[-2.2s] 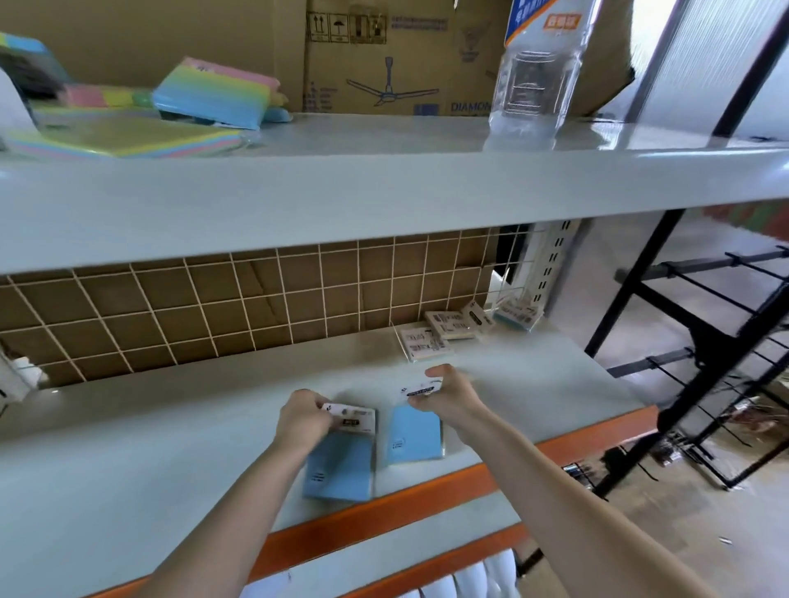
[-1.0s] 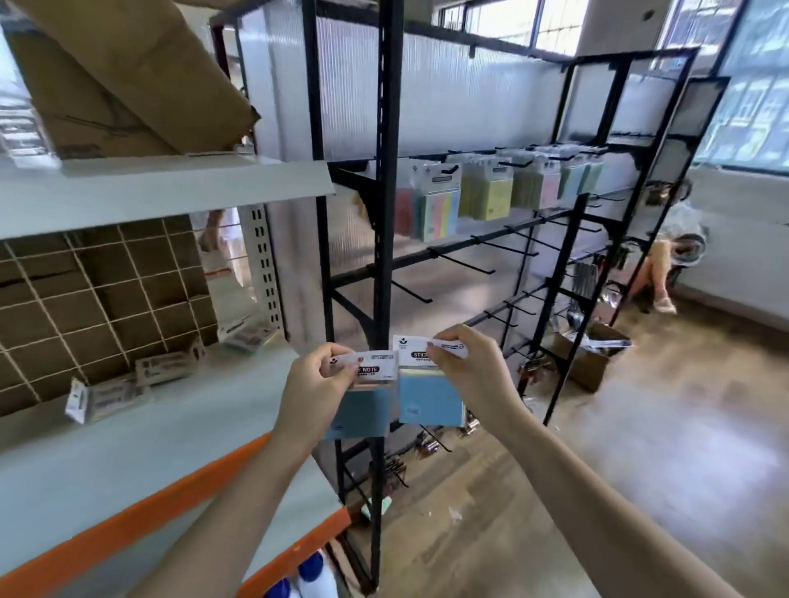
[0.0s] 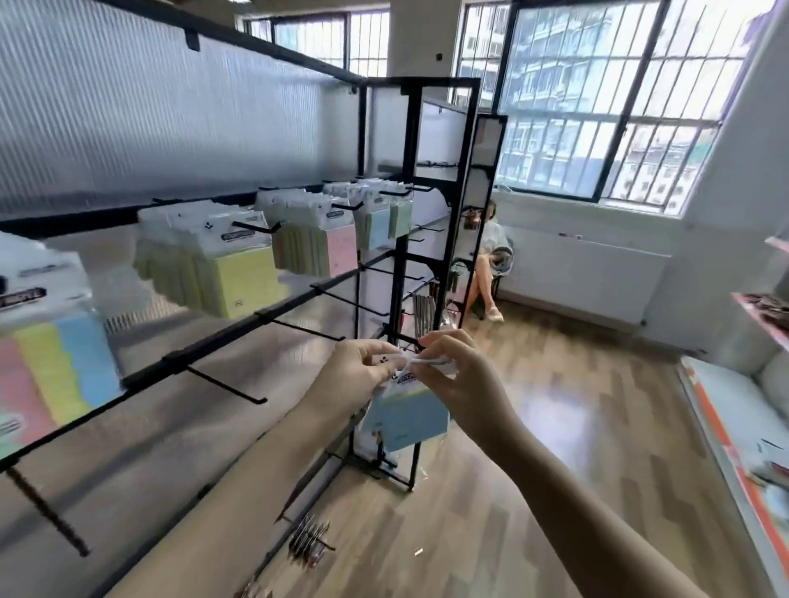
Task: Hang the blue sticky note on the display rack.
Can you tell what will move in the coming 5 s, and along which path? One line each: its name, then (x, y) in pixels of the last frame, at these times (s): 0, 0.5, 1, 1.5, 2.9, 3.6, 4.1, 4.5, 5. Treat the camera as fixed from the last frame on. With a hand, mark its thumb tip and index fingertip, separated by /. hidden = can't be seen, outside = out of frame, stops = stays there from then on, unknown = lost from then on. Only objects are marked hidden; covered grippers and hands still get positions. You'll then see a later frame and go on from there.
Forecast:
blue sticky note pack: (372, 409) (434, 334) hidden hidden hidden hidden hidden hidden hidden
blue sticky note pack: (412, 404) (462, 331) (470, 265) (435, 228) (410, 212) (390, 219) (389, 219) (389, 219) hidden
left hand: (403, 359)/(411, 362) (463, 282)/(468, 307) (474, 238)/(466, 243) (424, 205)/(427, 204) (394, 191)/(388, 186) (378, 203)/(357, 212) (371, 276)/(368, 279) (342, 332)/(339, 336) outside
right hand: (408, 368)/(418, 364) (450, 299)/(460, 292) (456, 248)/(456, 242) (417, 209)/(426, 200) (399, 196)/(400, 188) (380, 208)/(381, 180) (393, 252)/(384, 243) (373, 291)/(367, 293) (248, 520)/(251, 522)

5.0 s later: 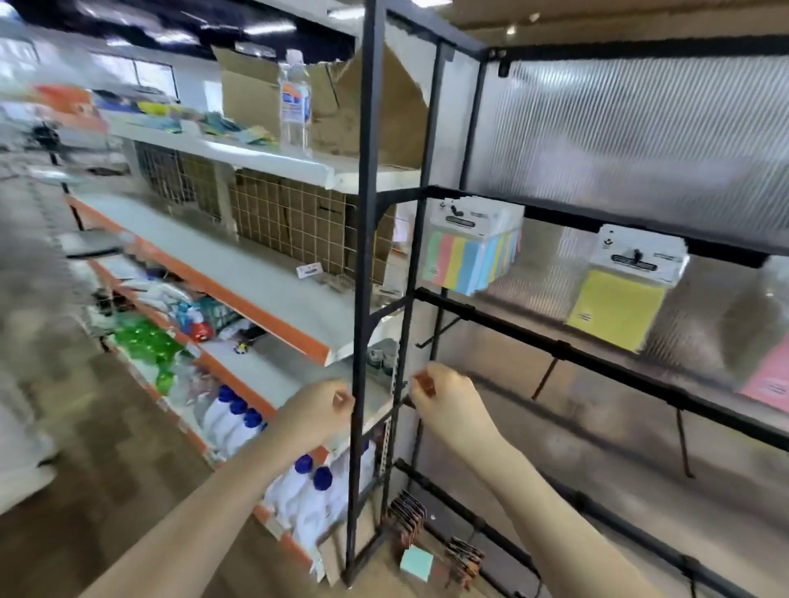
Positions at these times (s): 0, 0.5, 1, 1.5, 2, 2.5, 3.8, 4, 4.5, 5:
blue sticky note pack: (319, 275) (319, 275) (319, 275) (319, 275) (319, 275) (316, 283) (295, 295) (280, 279) (297, 277) (298, 295)
blue sticky note pack: (341, 285) (341, 285) (341, 285) (341, 285) (341, 285) (341, 285) (309, 297) (326, 295) (305, 281) (293, 296)
left hand: (350, 399)/(355, 403) (245, 368)/(250, 366) (234, 310)/(236, 313) (252, 292)/(256, 295) (261, 276)/(271, 277) (288, 275)/(300, 275) (271, 268)/(269, 268) (275, 254)/(268, 252) (292, 244)/(287, 243) (300, 253)/(301, 259)
right hand: (413, 379)/(418, 390) (287, 337)/(295, 344) (274, 294)/(276, 299) (285, 292)/(288, 293) (309, 286)/(324, 279) (303, 291)/(312, 284) (312, 287)/(312, 290) (318, 270)/(326, 273) (292, 251)/(298, 254) (278, 245)/(288, 254)

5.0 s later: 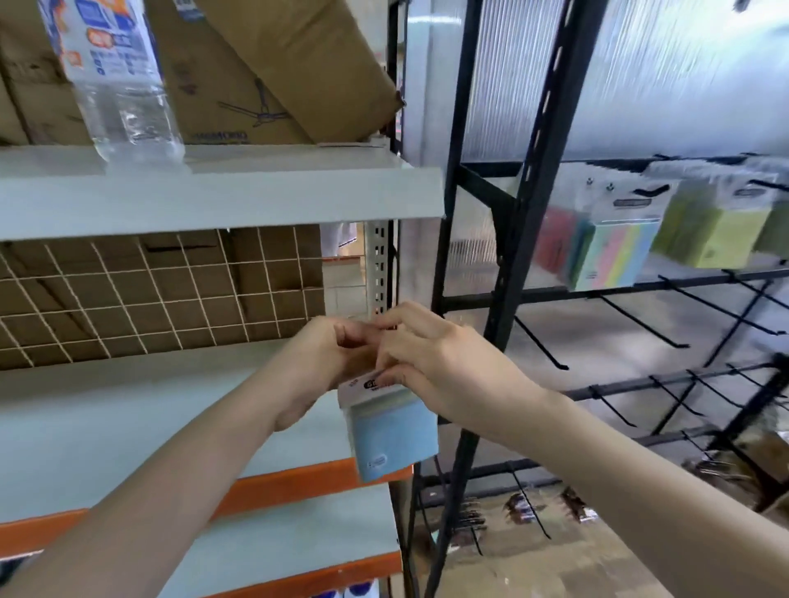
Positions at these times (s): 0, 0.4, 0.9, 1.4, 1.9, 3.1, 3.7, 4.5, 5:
blue sticky note pack: (353, 417) (548, 458) outside hidden hidden hidden hidden hidden hidden
blue sticky note pack: (392, 425) (608, 455) outside outside outside outside outside outside outside
left hand: (394, 352)/(400, 361) (656, 410)/(658, 403) outside outside outside outside outside outside outside
right hand: (378, 366)/(382, 368) (628, 402)/(620, 393) outside outside outside outside outside outside outside

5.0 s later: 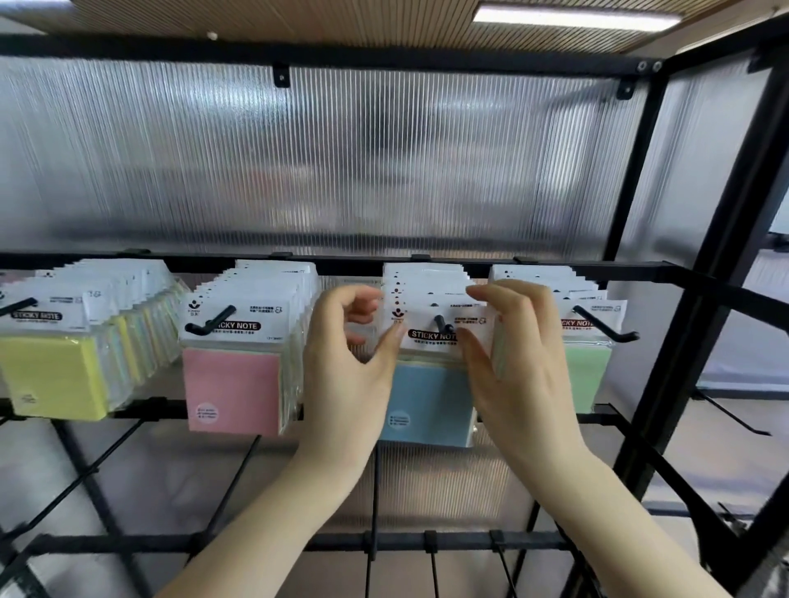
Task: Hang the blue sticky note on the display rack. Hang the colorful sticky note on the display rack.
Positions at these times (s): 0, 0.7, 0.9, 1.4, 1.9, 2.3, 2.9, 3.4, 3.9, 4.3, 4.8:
left hand: (405, 321)/(384, 294) (400, 338)/(382, 324) (380, 388)/(367, 375) outside outside outside outside outside outside outside outside
right hand: (467, 327)/(476, 284) (466, 337)/(464, 301) (465, 392)/(459, 366) (102, 580)/(134, 563) outside outside outside outside outside outside outside

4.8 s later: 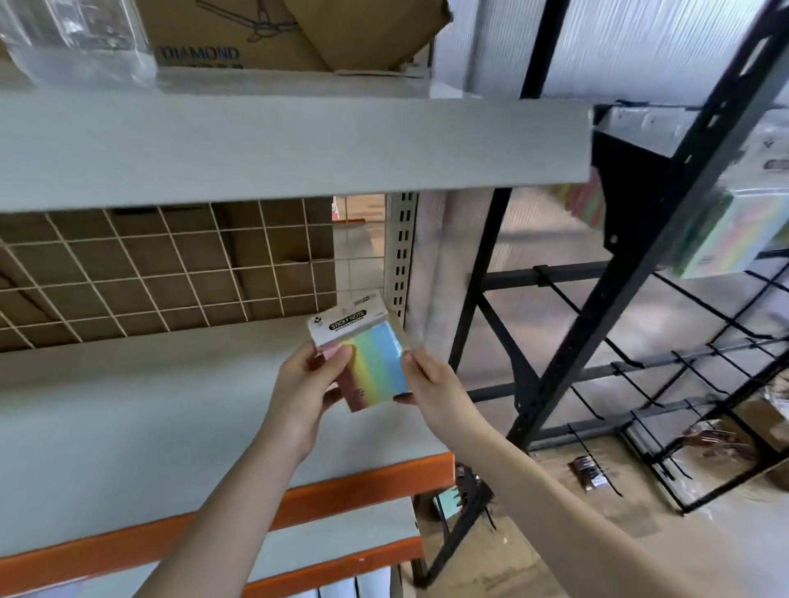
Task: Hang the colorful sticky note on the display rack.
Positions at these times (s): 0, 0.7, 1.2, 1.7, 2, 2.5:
rainbow-striped sticky note pack: (362, 354) (787, 441) outside outside (784, 216) (754, 224)
left hand: (347, 349)/(350, 336) outside outside outside outside outside
right hand: (403, 357)/(389, 368) outside outside outside outside outside

